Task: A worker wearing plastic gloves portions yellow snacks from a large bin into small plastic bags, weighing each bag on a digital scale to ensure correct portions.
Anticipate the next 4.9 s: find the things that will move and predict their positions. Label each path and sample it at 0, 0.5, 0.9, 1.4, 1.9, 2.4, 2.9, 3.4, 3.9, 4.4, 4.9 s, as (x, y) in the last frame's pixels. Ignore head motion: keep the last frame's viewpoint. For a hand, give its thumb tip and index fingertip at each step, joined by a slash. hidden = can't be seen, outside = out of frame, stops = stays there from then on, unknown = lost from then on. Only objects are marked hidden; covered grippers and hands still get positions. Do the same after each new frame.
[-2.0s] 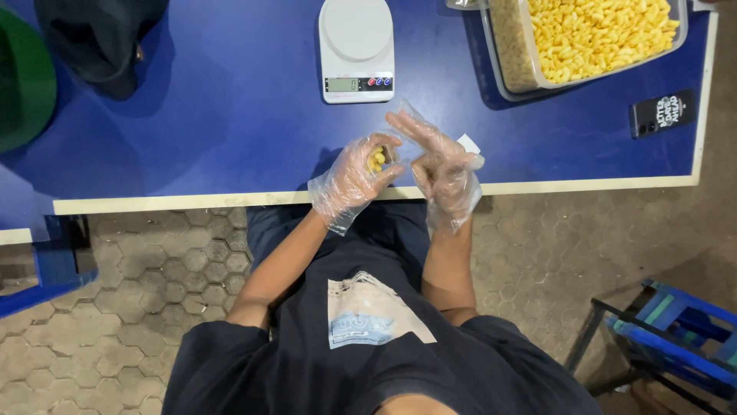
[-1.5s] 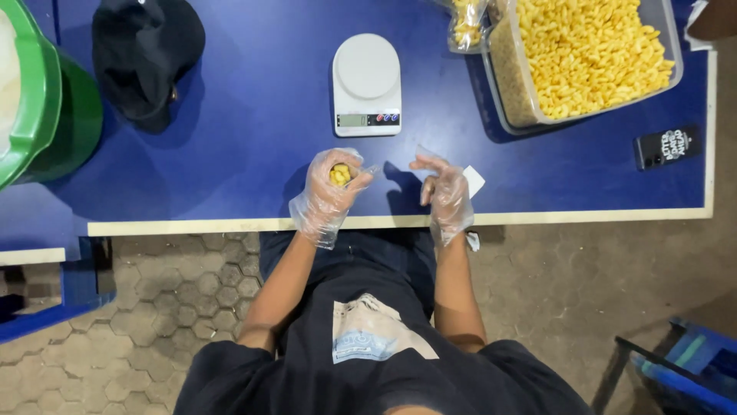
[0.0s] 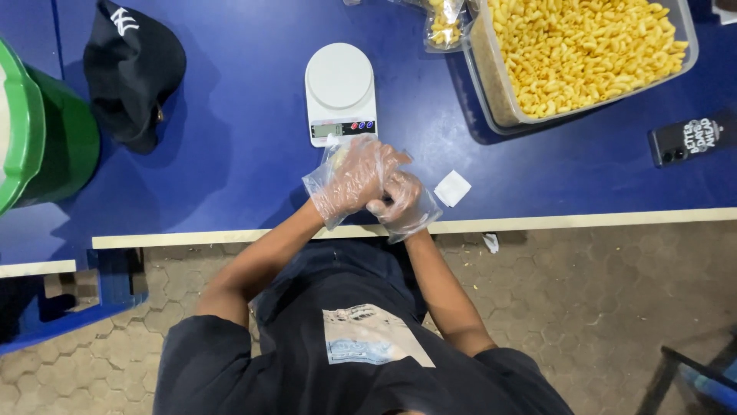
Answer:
small clear bag filled with yellow snacks: (342, 159) (337, 124) (336, 68) (344, 69) (344, 69) (351, 117) (368, 224) (371, 226) (363, 227) (352, 225) (341, 218)
pinch of yellow snacks: hidden hidden hidden hidden hidden hidden hidden hidden hidden (539, 67) (355, 204)
left hand: (395, 184)/(398, 171) (395, 157)/(391, 97) (397, 106)/(393, 32) (285, 113)/(244, 71) (314, 111)/(284, 60) (356, 153)/(310, 82) (398, 234)/(386, 216) (398, 235)/(389, 217) (393, 235)/(383, 217) (384, 227)/(373, 215) (379, 219)/(364, 209)
right hand: (370, 208)/(379, 189) (408, 201)/(398, 161) (412, 159)/(399, 150) (420, 123)/(416, 112) (382, 70)/(387, 68) (382, 109)/(383, 112) (532, 58)/(540, 50) (538, 67)/(533, 62) (544, 74)/(539, 76) (542, 54)/(546, 53) (356, 204)/(366, 189)

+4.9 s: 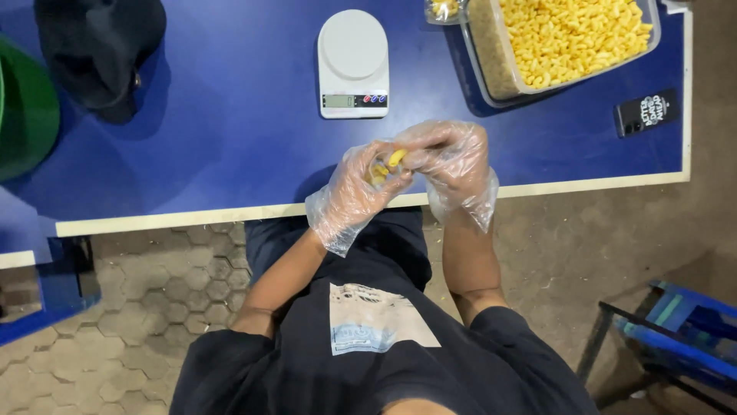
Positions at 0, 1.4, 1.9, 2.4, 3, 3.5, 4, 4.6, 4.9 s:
small clear bag filled with yellow snacks: (379, 173) (364, 49) (368, 24) (368, 24) (368, 29) (366, 134) (378, 172) (360, 189) (359, 200)
left hand: (417, 173)/(399, 164) (392, 73)/(369, 14) (408, 55)/outside (319, 94)/(260, 41) (352, 74)/(327, 13) (405, 145)/(370, 96) (395, 172)/(400, 135) (378, 162)/(374, 157) (379, 174)/(371, 157)
right hand: (400, 156)/(406, 141) (404, 162)/(398, 160) (408, 131)/(399, 137) (427, 77)/(431, 55) (398, 31)/(396, 43) (354, 141)/(367, 127) (363, 220)/(369, 177) (370, 182)/(379, 173) (371, 183)/(382, 183)

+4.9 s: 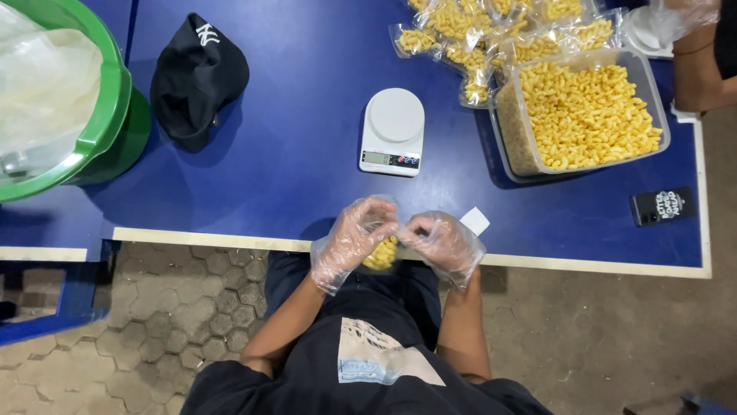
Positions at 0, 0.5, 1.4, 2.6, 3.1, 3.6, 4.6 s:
small clear bag filled with yellow snacks: (381, 250) (386, 271) (364, 232) (455, 60) hidden hidden hidden
left hand: (403, 229)/(398, 213) (396, 240)/(396, 214) (379, 258)/(367, 231) (482, 67)/(464, 38) unknown
right hand: (395, 236)/(404, 238) (391, 243)/(403, 245) (379, 222)/(383, 226) (378, 219)/(370, 210) (380, 207)/(371, 202) (387, 223)/(381, 203) (388, 199)/(377, 198)

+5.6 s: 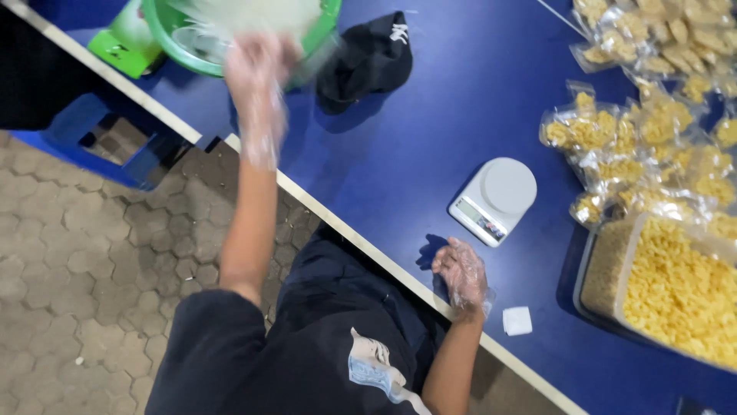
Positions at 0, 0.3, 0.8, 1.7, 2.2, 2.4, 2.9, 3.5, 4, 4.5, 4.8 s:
small clear plastic bag: (294, 60) (427, 195) (432, 244) (436, 248) (436, 248) (435, 248) (433, 254) (443, 260) (443, 263) (444, 278) (466, 278)
left hand: (292, 31)/(283, 38) (429, 212)/(418, 214) (416, 278)/(451, 224) (448, 264)/(442, 244) (447, 263)/(444, 244) (450, 263)/(446, 244) (436, 268)/(443, 248) (434, 270)/(457, 252) (433, 269)/(462, 251) (443, 279)/(465, 264) (469, 288)/(479, 272)
right hand: (460, 251)/(450, 238) (431, 247)/(426, 249) (422, 255)/(429, 272) (447, 259)/(446, 261) (449, 259)/(443, 264) (445, 259)/(438, 265) (440, 262)/(432, 260) (446, 267)/(444, 260) (444, 272)/(443, 268) (449, 288)/(441, 275) (498, 299)/(492, 278)

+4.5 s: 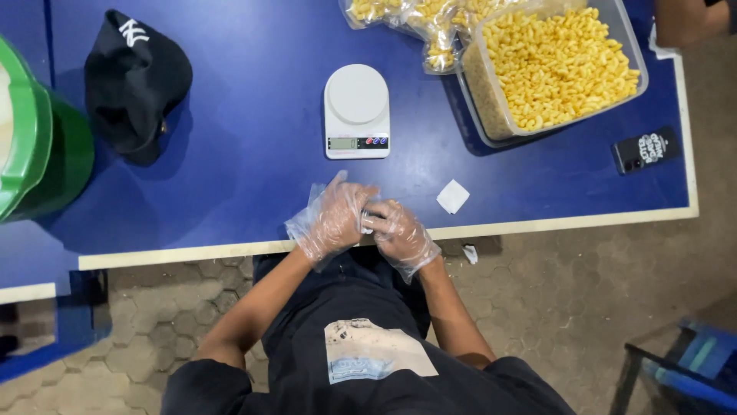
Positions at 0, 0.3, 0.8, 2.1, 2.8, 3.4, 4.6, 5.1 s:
small clear plastic bag: (366, 219) (380, 206) (394, 204) (405, 193) (391, 197) (370, 193) (379, 201) (377, 200)
handful of yellow snacks: hidden hidden hidden hidden (569, 74) (420, 157) (413, 193) (414, 196)
left hand: (369, 218)/(375, 193) (391, 210)/(388, 191) (416, 205)/(401, 193) (424, 197)/(412, 184) (411, 201)/(400, 185) (390, 198)/(374, 168) (398, 201)/(390, 190) (395, 201)/(388, 186)
right hand: (375, 224)/(358, 221) (415, 202)/(398, 189) (512, 66)/(520, 61) (592, 42)/(576, 64) (594, 40)/(576, 54) (430, 139)/(426, 137) (393, 175)/(397, 176) (395, 183)/(394, 182)

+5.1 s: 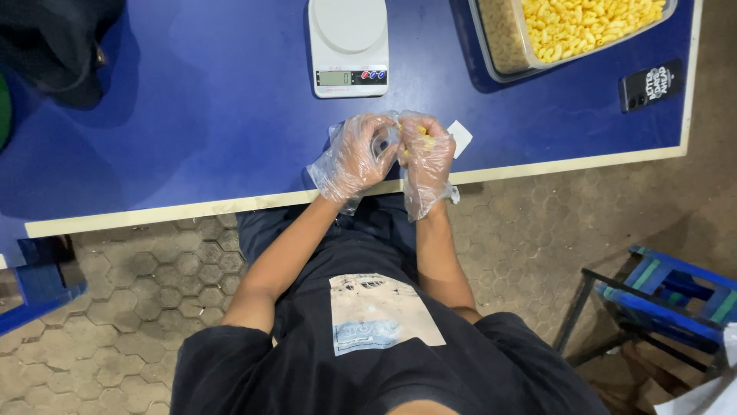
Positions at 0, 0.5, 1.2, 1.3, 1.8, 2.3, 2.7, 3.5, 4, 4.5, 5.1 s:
handful of yellow snacks: (423, 137) (416, 147) (407, 182) (408, 182) (425, 154) (419, 155) (418, 151) (416, 157) (408, 156) (418, 157) (420, 155)
right hand: (402, 122)/(400, 121) (390, 131)/(388, 137) (386, 155)/(391, 190) (391, 152)/(393, 189) (427, 137)/(414, 124) (402, 137)/(398, 126) (430, 124)/(412, 124) (414, 133)/(406, 124) (401, 142)/(399, 128) (421, 145)/(408, 129) (426, 141)/(418, 124)

